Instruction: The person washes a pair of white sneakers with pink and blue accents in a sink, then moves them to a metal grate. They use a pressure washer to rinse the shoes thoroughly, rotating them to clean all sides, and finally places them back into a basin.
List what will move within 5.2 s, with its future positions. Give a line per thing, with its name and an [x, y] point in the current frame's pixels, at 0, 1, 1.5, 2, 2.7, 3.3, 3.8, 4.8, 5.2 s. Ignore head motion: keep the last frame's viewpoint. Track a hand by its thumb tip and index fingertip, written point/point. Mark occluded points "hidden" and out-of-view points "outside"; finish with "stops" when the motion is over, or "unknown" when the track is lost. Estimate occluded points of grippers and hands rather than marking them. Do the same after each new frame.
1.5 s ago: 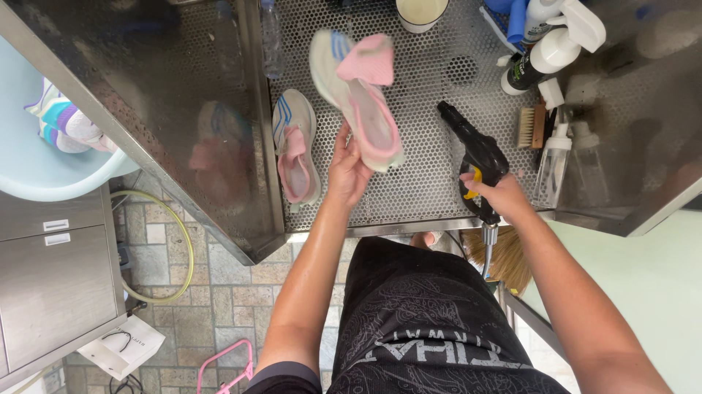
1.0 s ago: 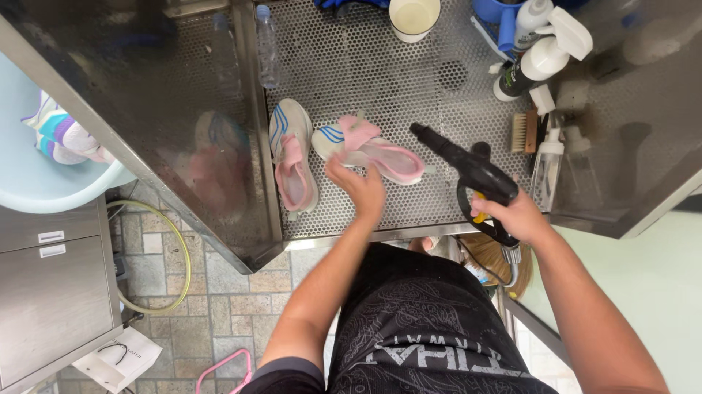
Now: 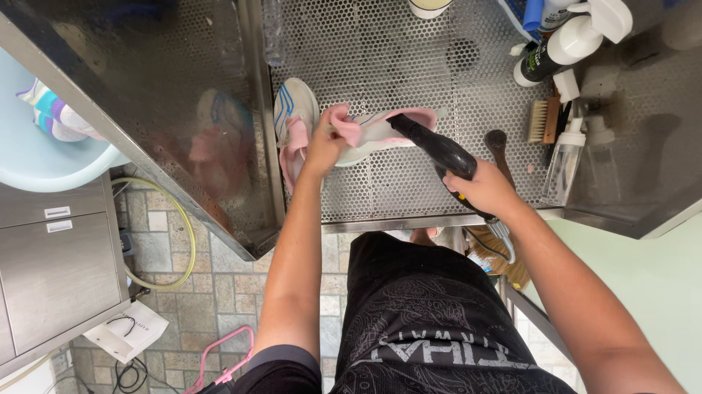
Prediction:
white sneaker with pink and blue accents: [375, 131] [373, 78] [377, 76] [378, 74] [393, 101] [397, 131] [391, 129] [391, 127] [360, 90]
black pressure washer gun with yellow trigger: [448, 155] [480, 179] [483, 192] [504, 199] [508, 180] [467, 150] [466, 136] [470, 162] [485, 169]
left hand: [351, 140]/[346, 107] [377, 64]/[374, 64] [372, 63]/[379, 57] [325, 55]/[377, 58] [386, 125]/[392, 111] [395, 144]/[387, 98] [400, 157]/[397, 116] [390, 127]/[392, 94] [351, 101]/[349, 74]
right hand: [448, 182]/[452, 183] [471, 211]/[474, 202] [476, 223]/[478, 222] [495, 233]/[495, 231] [497, 212]/[495, 204] [462, 173]/[463, 174] [459, 156]/[462, 168] [467, 187]/[469, 188] [473, 194]/[470, 188]

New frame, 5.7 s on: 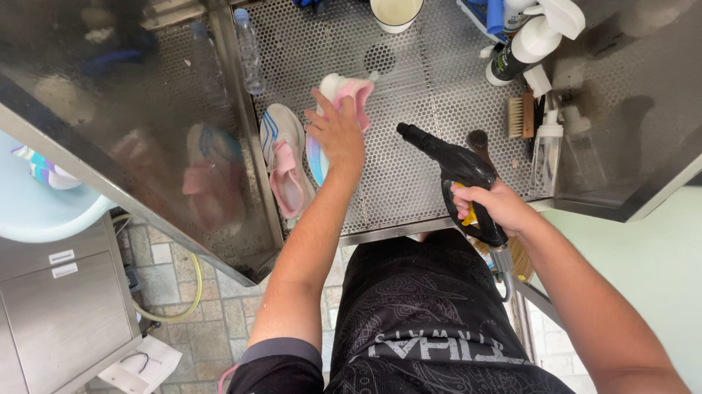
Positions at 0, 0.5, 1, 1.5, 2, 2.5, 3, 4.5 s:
white sneaker with pink and blue accents: [337, 120] [349, 112] [350, 111] [350, 110] [350, 109] [350, 108] [354, 151] [356, 139]
black pressure washer gun with yellow trigger: [466, 171] [474, 164] [463, 166] [468, 151] [463, 165] [467, 163] [475, 160] [440, 163]
left hand: [343, 122]/[341, 105] [363, 127]/[358, 116] [357, 125]/[356, 110] [361, 126]/[358, 110] [364, 128]/[356, 109] [361, 127]/[356, 109] [343, 137]/[347, 127] [358, 131]/[347, 128]
right hand: [454, 190]/[457, 195] [467, 189]/[474, 196] [455, 190]/[462, 196] [457, 177]/[459, 179] [455, 191]/[459, 194] [458, 189]/[462, 191] [466, 191]/[466, 185] [445, 187]/[447, 191]

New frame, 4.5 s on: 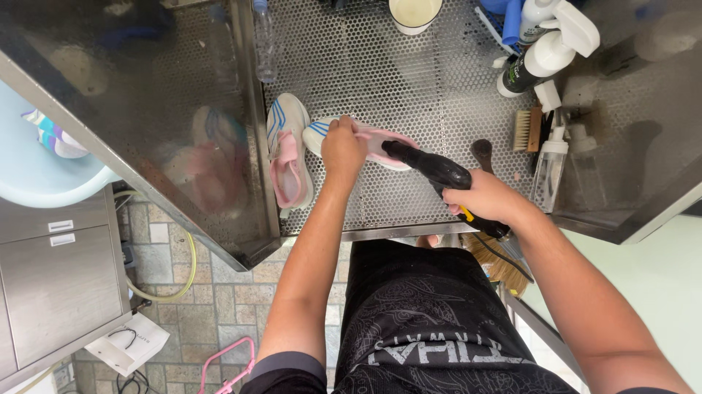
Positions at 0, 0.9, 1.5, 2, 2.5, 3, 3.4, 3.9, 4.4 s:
white sneaker with pink and blue accents: [362, 142] [362, 145] [361, 143] [358, 143] [359, 143] [359, 143] [359, 144] [365, 146] [356, 123]
black pressure washer gun with yellow trigger: [444, 174] [426, 154] [419, 156] [418, 155] [419, 155] [419, 155] [418, 157] [428, 168] [501, 172]
left hand: [364, 134]/[354, 130] [390, 164]/[386, 125] [388, 165]/[387, 126] [388, 166]/[387, 126] [389, 165]/[387, 126] [389, 166]/[388, 127] [389, 166]/[388, 127] [390, 165]/[388, 127] [360, 113]/[346, 104]
right hand: [447, 199]/[450, 203] [426, 174]/[432, 176] [426, 173]/[429, 175] [425, 172]/[429, 175] [426, 173]/[429, 176] [427, 173]/[428, 176] [425, 175]/[427, 177] [434, 188]/[429, 184] [497, 195]/[491, 184]

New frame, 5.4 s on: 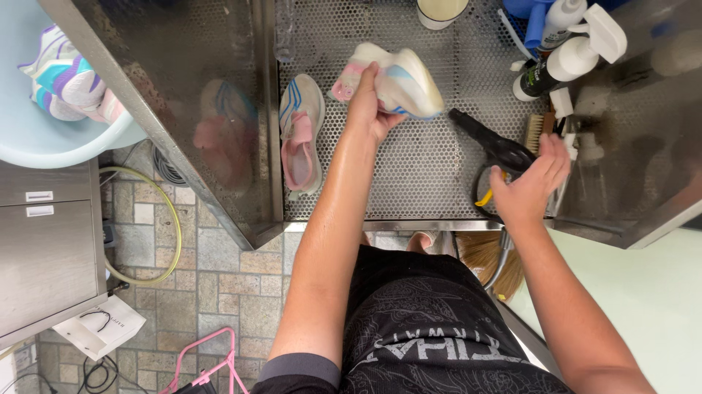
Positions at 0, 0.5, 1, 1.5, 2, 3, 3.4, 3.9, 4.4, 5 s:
white sneaker with pink and blue accents: [389, 83] [404, 122] [410, 128] [422, 143] [358, 104] [348, 91] stops
black pressure washer gun with yellow trigger: [509, 155] [525, 140] [525, 140] [525, 140] [533, 143] [475, 94] [464, 82] [465, 77] [461, 74] [459, 71]
left hand: [373, 64]/[390, 72] [381, 109]/[394, 116] [352, 139]/[362, 147] [382, 183]/[366, 144] [361, 149]/[326, 134] [356, 143]/[332, 129] [358, 146]/[334, 131] stops
right hand: [497, 170]/[544, 139] [420, 161]/[442, 84] [443, 169]/[458, 73] [475, 175]/[500, 120] [526, 181]/[554, 158] [477, 76]/[470, 112] [455, 65]/[464, 99] [454, 63]/[463, 98] [451, 63]/[461, 95] [449, 62]/[459, 93]

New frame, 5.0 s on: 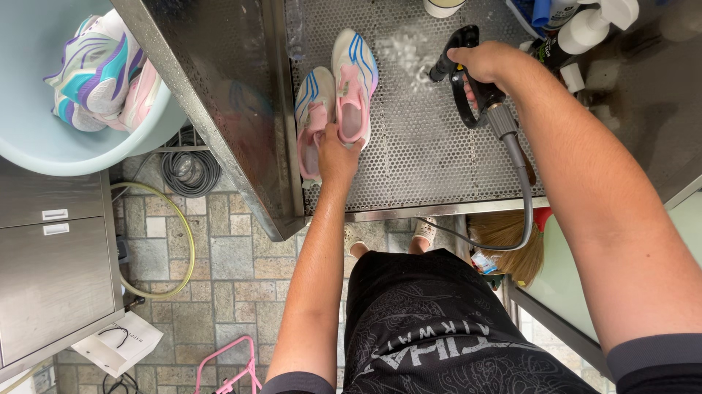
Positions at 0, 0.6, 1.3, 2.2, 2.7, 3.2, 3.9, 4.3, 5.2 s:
white sneaker with pink and blue accents: [353, 89] [355, 90] [356, 89] [351, 90] [351, 92] [351, 92] [359, 108] [369, 133] [386, 128]
white sneaker with pink and blue accents: [316, 124] [316, 124] [316, 124] [316, 124] [316, 124] [316, 124] [316, 124] [316, 124] [342, 126]
black pressure washer gun with yellow trigger: [463, 56] [464, 56] [463, 54] [524, 113] [547, 146] [539, 149] [527, 151] [527, 137] [501, 91]
left hand: [363, 143]/[341, 130] [364, 144]/[341, 130] [363, 144]/[342, 130] [358, 144]/[338, 128] [356, 145]/[334, 131] [356, 145]/[334, 130] [358, 159]/[336, 144] [361, 189]/[341, 171] [363, 170]/[358, 168]
right hand: [451, 51]/[463, 82] [452, 50]/[465, 80] [450, 49]/[465, 79] [520, 135]/[513, 139] [541, 165]/[530, 167] [536, 169]/[526, 172] [522, 171]/[512, 174] [522, 156]/[515, 156] [426, 158]/[412, 158]

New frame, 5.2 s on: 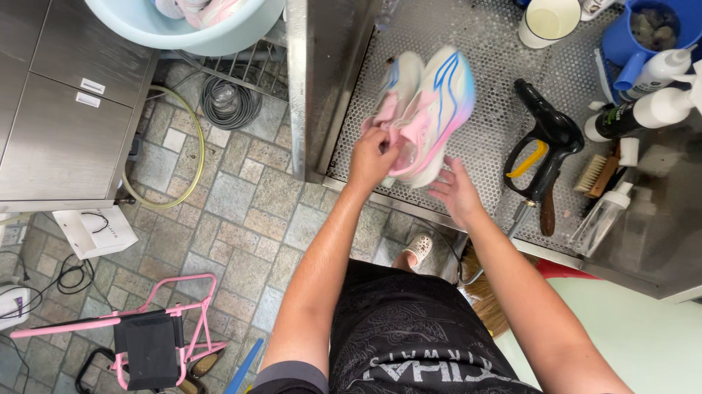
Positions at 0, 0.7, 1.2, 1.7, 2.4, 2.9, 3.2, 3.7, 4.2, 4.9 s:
white sneaker with pink and blue accents: [433, 115] [442, 69] [448, 83] [416, 118] [452, 132] [274, 232] [127, 235] outside outside outside
white sneaker with pink and blue accents: [395, 96] [491, 58] [417, 74] [359, 120] [376, 111] [376, 131] [376, 131] hidden hidden hidden
left hand: [396, 146]/[391, 143] [459, 106]/[463, 87] [408, 119]/[410, 100] [409, 142]/[404, 138] [371, 155]/[369, 140] [269, 279]/[274, 237] [114, 299]/[134, 261] outside outside outside
right hand: [458, 157]/[442, 156] [488, 134]/[508, 103] [437, 147]/[437, 133] [433, 153]/[442, 135] [469, 190]/[464, 176] [325, 262]/[304, 234] [180, 255]/[164, 240] [8, 138]/[21, 135] outside/[2, 71] [56, 66]/[65, 75]

